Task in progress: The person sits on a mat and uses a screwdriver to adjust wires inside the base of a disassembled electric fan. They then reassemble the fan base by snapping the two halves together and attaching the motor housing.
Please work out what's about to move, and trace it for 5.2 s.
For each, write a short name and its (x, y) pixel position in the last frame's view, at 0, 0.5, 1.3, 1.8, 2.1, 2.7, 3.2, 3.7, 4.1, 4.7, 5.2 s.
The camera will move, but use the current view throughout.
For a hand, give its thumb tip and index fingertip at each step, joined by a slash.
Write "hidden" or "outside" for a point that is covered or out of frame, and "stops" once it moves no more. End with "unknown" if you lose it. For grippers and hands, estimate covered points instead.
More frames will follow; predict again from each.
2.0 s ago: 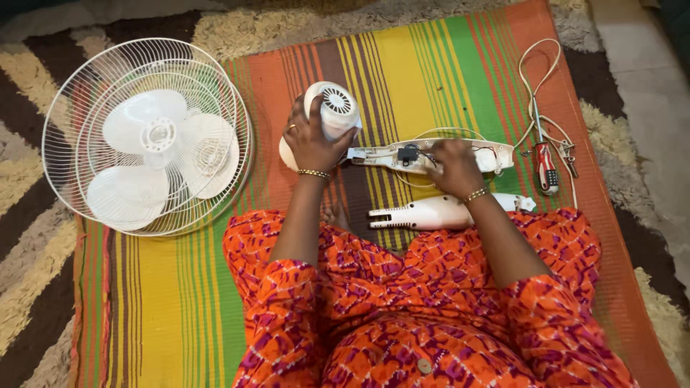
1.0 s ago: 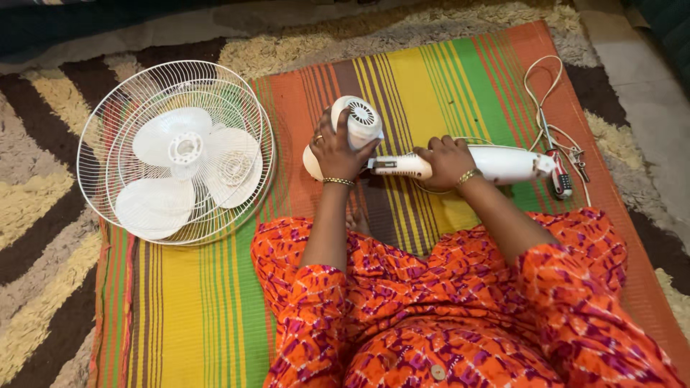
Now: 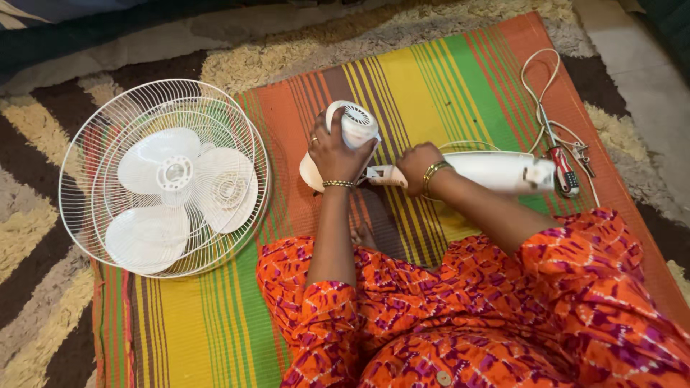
white fan motor housing: (345, 136) (345, 133) (337, 136) (311, 133) (315, 133) (290, 152) (288, 163) (290, 165) (289, 163) (274, 163) (273, 166)
white fan base cover with knob: (469, 174) (465, 145) (469, 156) (450, 100) (442, 106) (445, 122) (437, 120) (430, 115) (433, 120) (434, 129) (432, 140)
left hand: (372, 143)/(338, 110) (372, 141)/(337, 108) (358, 137)/(319, 108) (324, 128)/(277, 107) (332, 126)/(288, 106) (286, 145)/(245, 127) (280, 163)/(238, 149) (285, 169)/(240, 154) (281, 172)/(239, 158) (344, 190)/(324, 151) (348, 182)/(326, 165)
right hand: (411, 190)/(407, 169) (415, 183)/(400, 168) (424, 182)/(403, 153) (395, 144)/(391, 137) (392, 151)/(386, 140) (397, 163)/(367, 139) (375, 165)/(369, 153) (372, 165)/(363, 152) (372, 174)/(363, 160) (367, 184)/(362, 169) (374, 191)/(363, 173)

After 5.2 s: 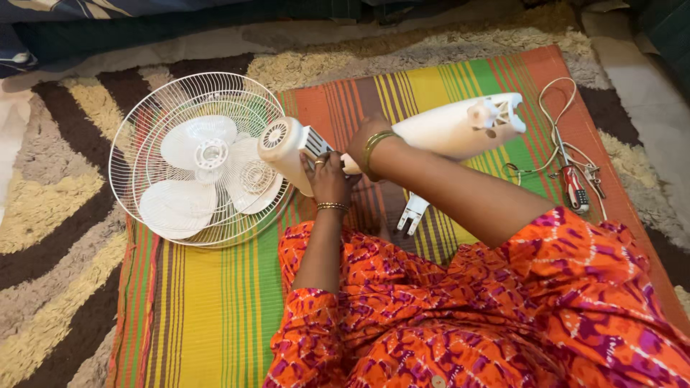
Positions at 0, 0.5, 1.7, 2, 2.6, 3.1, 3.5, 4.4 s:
white fan motor housing: (292, 151) (286, 154) (278, 152) (281, 157) (280, 158) (278, 155) stops
white fan base cover with knob: (437, 134) (432, 135) (329, 154) (371, 129) (365, 147) (353, 150) (343, 167) (337, 184)
left hand: (358, 176)/(340, 157) (353, 176)/(334, 160) (340, 170)/(330, 150) (349, 179)/(330, 158) (347, 171)/(329, 157) (337, 167)/(324, 154) (331, 169)/(318, 155) (319, 167)/(315, 159)
right hand: (380, 176)/(372, 160) (513, 108)/(560, 31) (324, 189)/(322, 116) (365, 158)/(366, 91) (367, 180)/(362, 112) (348, 160)/(342, 135) (345, 163)/(338, 156) (358, 168)/(354, 161)

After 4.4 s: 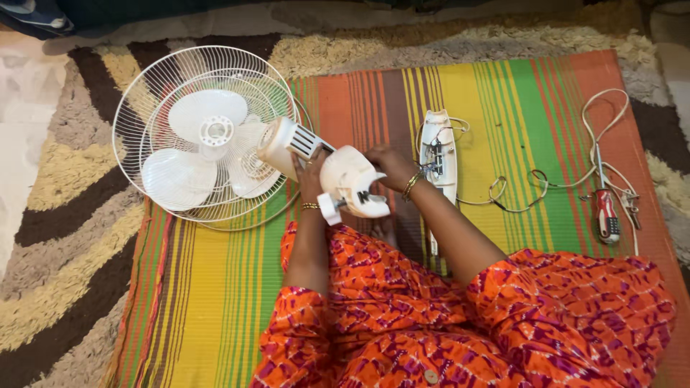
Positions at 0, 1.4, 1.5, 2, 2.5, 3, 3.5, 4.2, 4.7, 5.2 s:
white fan base cover with knob: (350, 183) (363, 186) (362, 186) (365, 188) (322, 181) (332, 170) (367, 148) (389, 127) (408, 119) (425, 119)
white fan base half with wiring: (438, 168) (454, 161) (451, 161) (439, 147) (452, 133) (455, 133) (473, 117) (458, 88) (434, 76) (447, 74)
left hand: (333, 164)/(331, 155) (338, 164)/(333, 160) (339, 165)/(333, 161) (337, 168)/(331, 162) (331, 166)/(325, 157) (343, 169)/(333, 152) (345, 163)/(336, 147) (359, 165)/(338, 149) (372, 166)/(344, 146) (374, 164)/(364, 136)
right hand: (372, 170)/(369, 162) (441, 159)/(460, 159) (438, 155)/(458, 159) (438, 136)/(435, 134) (436, 133)/(462, 126) (442, 133)/(456, 129) (482, 110)/(444, 108) (420, 112)/(413, 117) (404, 135)/(394, 127) (420, 131)/(410, 122)

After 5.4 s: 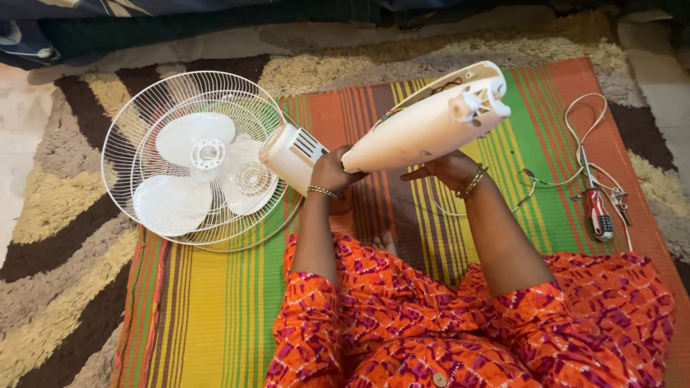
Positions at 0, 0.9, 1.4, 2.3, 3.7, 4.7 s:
white fan motor housing: (292, 156) (299, 151) (298, 152) (300, 151) (302, 152) (356, 147)
white fan base cover with knob: (420, 129) (420, 130) (421, 134) (427, 127) (454, 129) (499, 176)
white fan base half with wiring: (442, 86) (460, 85) (444, 144) (459, 135) hidden hidden
left hand: (368, 173)/(357, 155) (371, 179)/(360, 160) (369, 179)/(359, 161) (365, 177)/(360, 155) (364, 139)/(361, 160) (422, 155)/(407, 172)
right hand: (422, 144)/(406, 135) (423, 166)/(427, 131) (419, 168)/(417, 150) (465, 139)/(470, 85) (508, 119)/(506, 80) (580, 175)/(568, 155)

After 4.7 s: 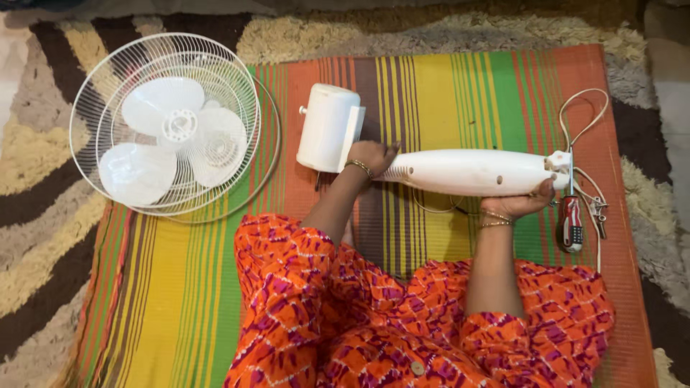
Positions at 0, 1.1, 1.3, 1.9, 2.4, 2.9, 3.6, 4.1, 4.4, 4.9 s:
white fan motor housing: (330, 128) (358, 114) stops
white fan base cover with knob: (472, 172) (466, 168) (463, 168) (452, 172) (446, 165) (446, 174) (458, 169) (456, 169) (456, 170) (475, 138)
white fan base half with wiring: hidden (459, 189) (455, 188) (450, 194) (447, 194) (449, 199) (456, 199) (456, 199) (456, 201) (462, 184)
left hand: (397, 143)/(382, 158) (399, 156)/(403, 155) (400, 152)/(412, 155) (399, 152)/(410, 157) (386, 148)/(402, 143) (371, 151)/(401, 141) (372, 154)/(397, 149) (370, 157)/(392, 145) (370, 155)/(392, 147) (369, 151)/(391, 138)
right hand: (552, 180)/(546, 157) (545, 179)/(522, 168) (538, 180)/(511, 178) (452, 179)/(464, 147) (442, 175)/(438, 147) (450, 193)/(443, 159) (445, 179)/(445, 147) (442, 179)/(443, 147) (438, 181)/(443, 145) (428, 153)/(437, 106)

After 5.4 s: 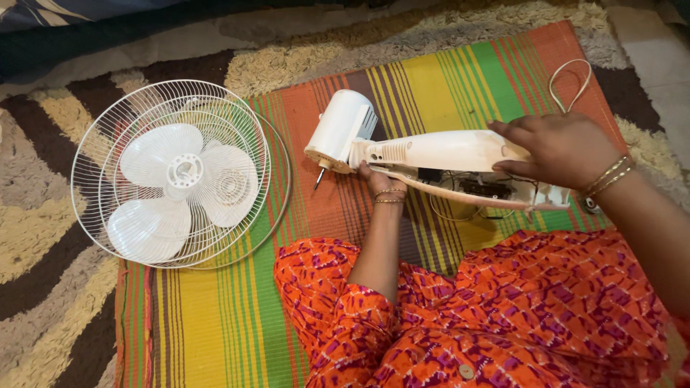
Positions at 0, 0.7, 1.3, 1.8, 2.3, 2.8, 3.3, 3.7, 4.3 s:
white fan base cover with knob: (461, 150) (441, 151) (429, 96) (443, 129) (453, 158) (434, 172) (432, 127) (436, 128) (438, 146)
white fan base half with wiring: (466, 188) (439, 180) (434, 195) (438, 198) (446, 202) (428, 206) (440, 204) (443, 198) (436, 198)
left hand: (360, 163)/(378, 146) (345, 154)/(364, 134) (338, 148)/(358, 130) (340, 149)/(365, 130) (346, 149)/(360, 134) (341, 150)/(358, 132) stops
right hand: (495, 177)/(489, 122) (472, 164)/(442, 133) (430, 85)/(438, 77) (453, 136)/(440, 111) (508, 201)/(500, 141) (479, 220)/(476, 177) (479, 150)/(453, 111) (494, 149)/(466, 112) (499, 178)/(475, 135)

